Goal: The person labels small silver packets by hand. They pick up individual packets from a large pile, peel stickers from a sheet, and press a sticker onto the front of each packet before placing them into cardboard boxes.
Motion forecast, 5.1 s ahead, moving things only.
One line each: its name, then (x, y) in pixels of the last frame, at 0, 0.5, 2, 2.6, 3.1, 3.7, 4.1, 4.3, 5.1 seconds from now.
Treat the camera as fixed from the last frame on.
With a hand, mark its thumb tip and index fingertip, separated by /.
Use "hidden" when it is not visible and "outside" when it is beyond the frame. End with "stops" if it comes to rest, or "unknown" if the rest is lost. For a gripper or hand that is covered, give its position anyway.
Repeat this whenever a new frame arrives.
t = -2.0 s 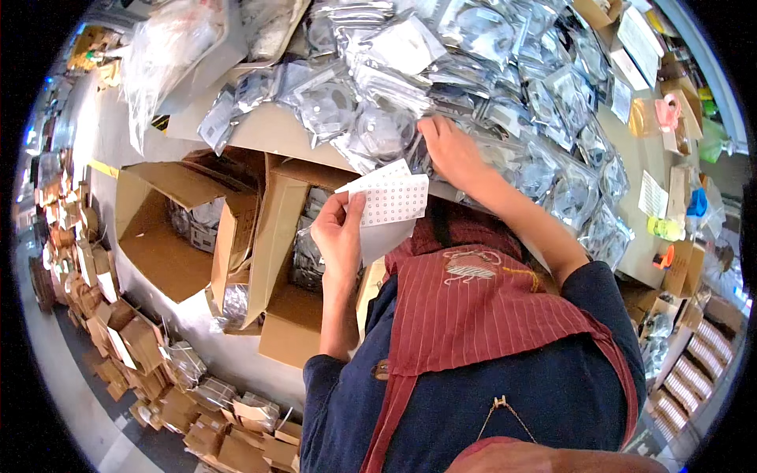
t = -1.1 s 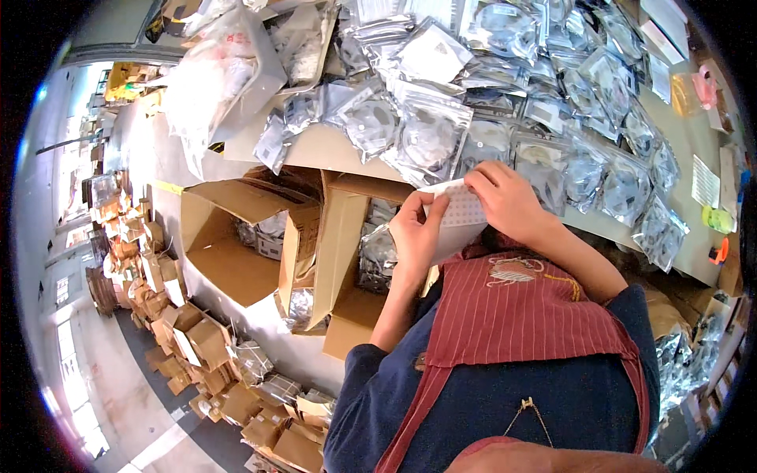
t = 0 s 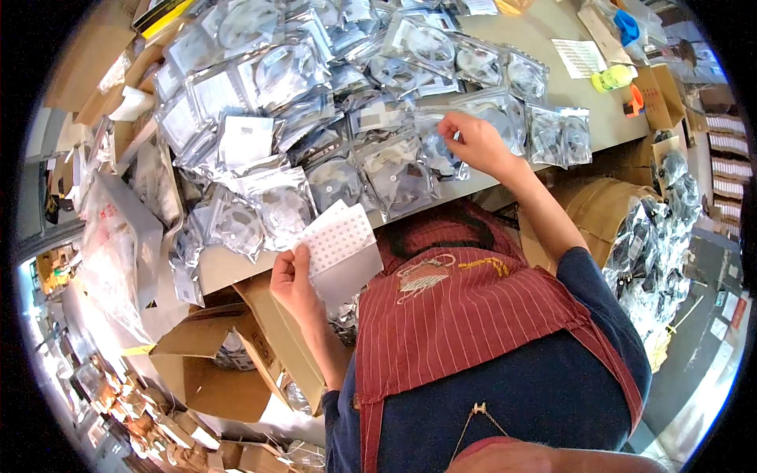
white sticker sheets: (341, 246) (380, 216) (454, 185) (430, 184) (431, 178) (435, 174) (438, 174) (437, 176) (464, 160)
silver packet: (497, 118) (497, 118) (497, 118) (497, 118) (497, 118) (497, 118) (478, 134) (474, 137) (474, 129)
left hand: (300, 248)/(302, 250) (344, 209)/(345, 216) (434, 159)/(430, 159) (393, 164)/(396, 168) (394, 160)/(399, 168) (398, 158)/(403, 165) (395, 162)/(402, 170) (396, 165)/(402, 172) (437, 163)/(430, 156)
right hand: (449, 140)/(446, 130) (441, 143)/(440, 132) (471, 162)/(470, 145) (539, 124)/(540, 124) (554, 128)/(560, 128) (568, 129)/(572, 126) (507, 137)/(493, 118) (516, 143)/(503, 131) (502, 110)/(505, 92)

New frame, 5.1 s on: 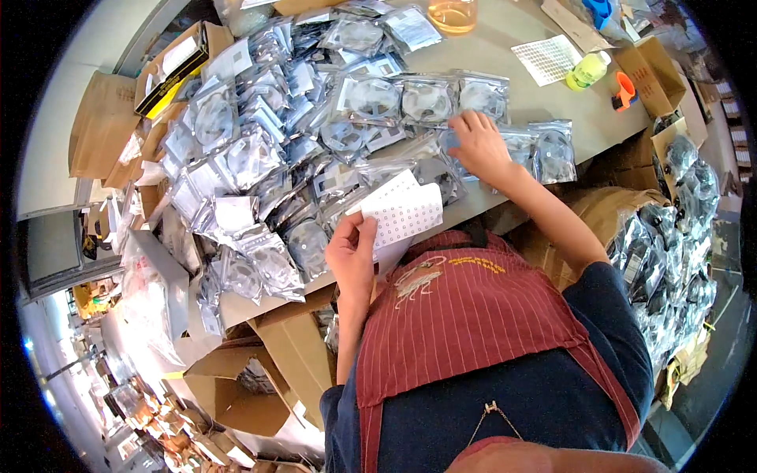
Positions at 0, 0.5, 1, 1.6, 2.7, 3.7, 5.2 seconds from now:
white sticker sheets: (402, 213) (406, 226) (405, 227) (411, 229) (399, 201) (366, 196) (335, 210)
left hand: (373, 221)/(370, 214) (374, 217)/(372, 219) (378, 213)/(376, 214) (383, 206)/(382, 217) (358, 195)/(364, 201) (351, 200)/(346, 200) (301, 216)/(306, 219)
right hand: (454, 147)/(452, 128) (427, 209)/(423, 190) (418, 219)/(412, 192) (410, 209)/(406, 186) (478, 99)/(480, 99) (378, 171)/(371, 161) (347, 138)/(340, 133)

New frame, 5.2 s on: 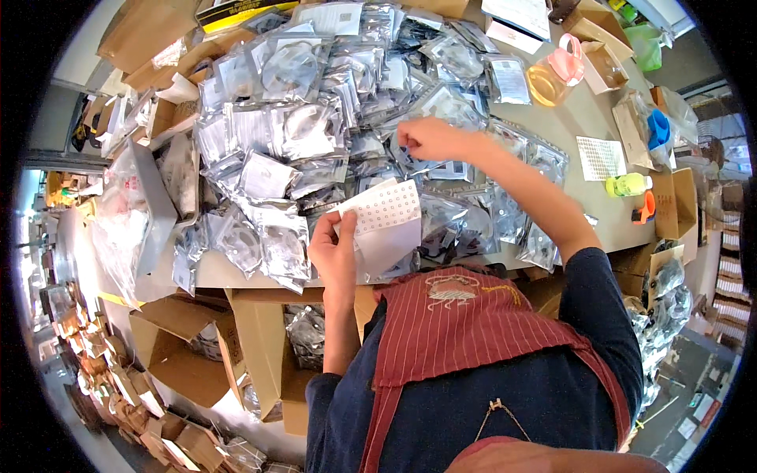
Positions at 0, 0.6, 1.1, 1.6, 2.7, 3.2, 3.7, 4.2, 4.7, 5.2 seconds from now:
white sticker sheets: (384, 221) (393, 225) (411, 236) (420, 244) (380, 227) (374, 212) (374, 199) (381, 206) (380, 200) (382, 191)
silver packet: (454, 56) (454, 56) (454, 56) (454, 56) (454, 56) (454, 56) (544, 186) stops
silver packet: (509, 79) (509, 79) (509, 79) (509, 79) (509, 79) (509, 79) (509, 79) (509, 79) (509, 79) (496, 66)
left hand: (349, 213)/(349, 217) (358, 218)/(355, 226) (387, 222)/(377, 218) (393, 226)/(382, 219) (347, 220)/(340, 216) (337, 212)/(328, 209) (342, 202)/(334, 195) (350, 209)/(342, 201) (345, 204)/(338, 197) (352, 197)/(345, 193)
right hand: (412, 152)/(407, 144) (424, 187)/(420, 169) (433, 220)/(428, 198) (436, 218)/(434, 207) (482, 134)/(485, 104) (495, 94)/(489, 58) (557, 197)/(579, 174) (531, 182)/(533, 179) (488, 98)/(500, 84) (468, 70)/(461, 60)

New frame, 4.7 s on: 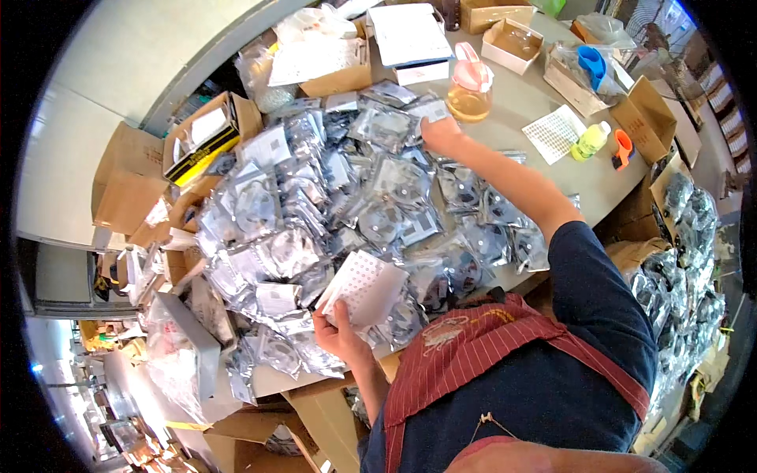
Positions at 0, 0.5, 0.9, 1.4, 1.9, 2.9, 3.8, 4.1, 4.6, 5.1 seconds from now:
white sticker sheets: (364, 289) (364, 280) (362, 279) (373, 262) (386, 264) (406, 291) (414, 305) (401, 306) (396, 302) (384, 285)
silver packet: (431, 114) (414, 112) (402, 111) (429, 152) (441, 242) (459, 237) stops
left hand: (337, 304)/(331, 299) (342, 295)/(337, 293) (344, 294)/(338, 292) (350, 276)/(344, 272) (368, 278)/(362, 275) (380, 299)/(374, 302) (389, 295)/(387, 299) (371, 296)/(370, 301) (367, 296)/(367, 301) (356, 285)/(356, 290)
right hand: (426, 145)/(428, 126) (393, 134)/(384, 128) (391, 126)/(385, 113) (445, 143)/(439, 137) (453, 198)/(459, 185) (470, 242)/(466, 228) (437, 282)/(431, 277) (459, 232)/(462, 233) (457, 227)/(459, 217) (448, 128)/(439, 112)

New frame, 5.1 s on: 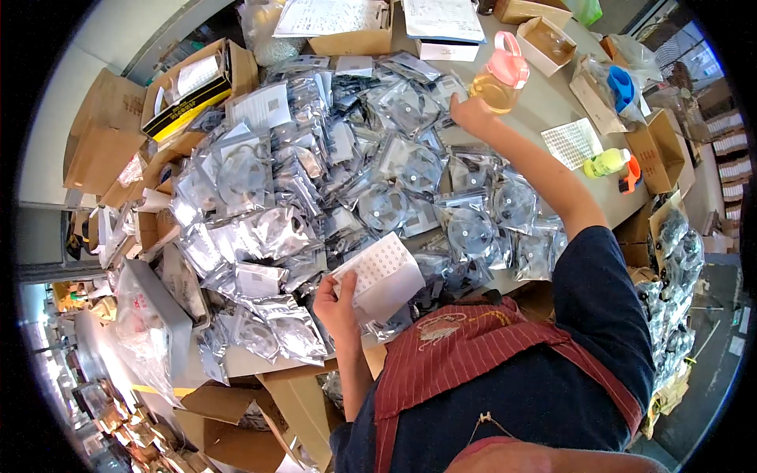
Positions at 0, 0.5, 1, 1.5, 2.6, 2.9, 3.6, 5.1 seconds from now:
white sticker sheets: (381, 276) (383, 272) (390, 274) (386, 277) (379, 264) (406, 260) (426, 283) (456, 304)
silver packet: (450, 92) (459, 128) (491, 207) (486, 202) (474, 202) stops
silver packet: (413, 66) (413, 66) (413, 66) (413, 66) (463, 102) (517, 189) (513, 198) (516, 196)
left hand: (350, 274)/(349, 278) (354, 270)/(351, 270) (356, 274)/(353, 273) (350, 280)/(349, 277) (345, 266)/(343, 261) (368, 260)/(366, 255) (404, 287)/(395, 276) (427, 309)/(425, 299)
right hand: (465, 113)/(458, 94) (479, 144)/(480, 139) (516, 186)/(517, 181) (475, 209)/(472, 198) (497, 114)/(503, 140) (542, 200)/(545, 227) (505, 192)/(498, 175) (469, 288)/(467, 274)

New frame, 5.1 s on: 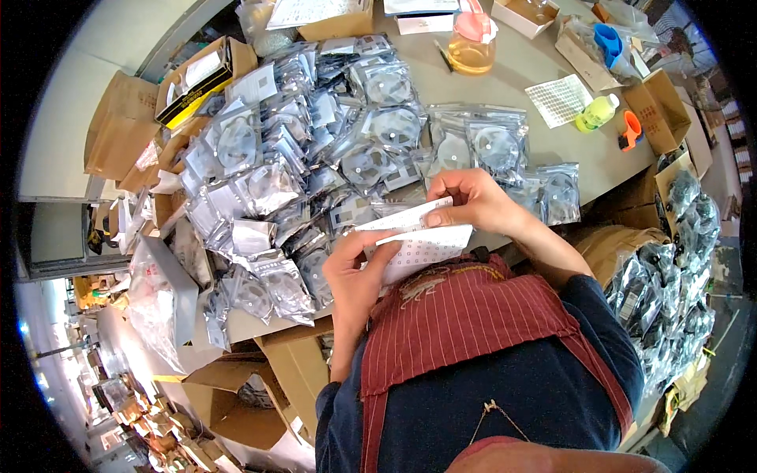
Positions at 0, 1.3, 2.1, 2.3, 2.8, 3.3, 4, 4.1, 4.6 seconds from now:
white sticker sheets: (420, 240) (403, 236) (359, 225) (356, 228) (352, 235) (345, 241) (343, 231) (344, 233) (346, 239)
silver packet: (364, 163) (364, 163) (364, 163) (364, 163) (364, 163) (364, 163) (367, 167) (362, 171) (388, 117)
left hand: (392, 247)/(389, 234) (382, 242)/(379, 231) (337, 233)/(332, 227) (333, 236)/(328, 230) (326, 240)/(323, 236) (319, 245)/(316, 241) (316, 242)/(313, 238) (316, 244)/(313, 240) (312, 249)/(313, 246)
right hand: (431, 222)/(430, 209) (415, 211)/(409, 204) (406, 83)/(411, 77) (404, 114)/(402, 108) (387, 150)/(375, 143) (379, 153)/(369, 135) (389, 193)/(347, 157) (381, 193)/(346, 167) (392, 147)/(371, 114)

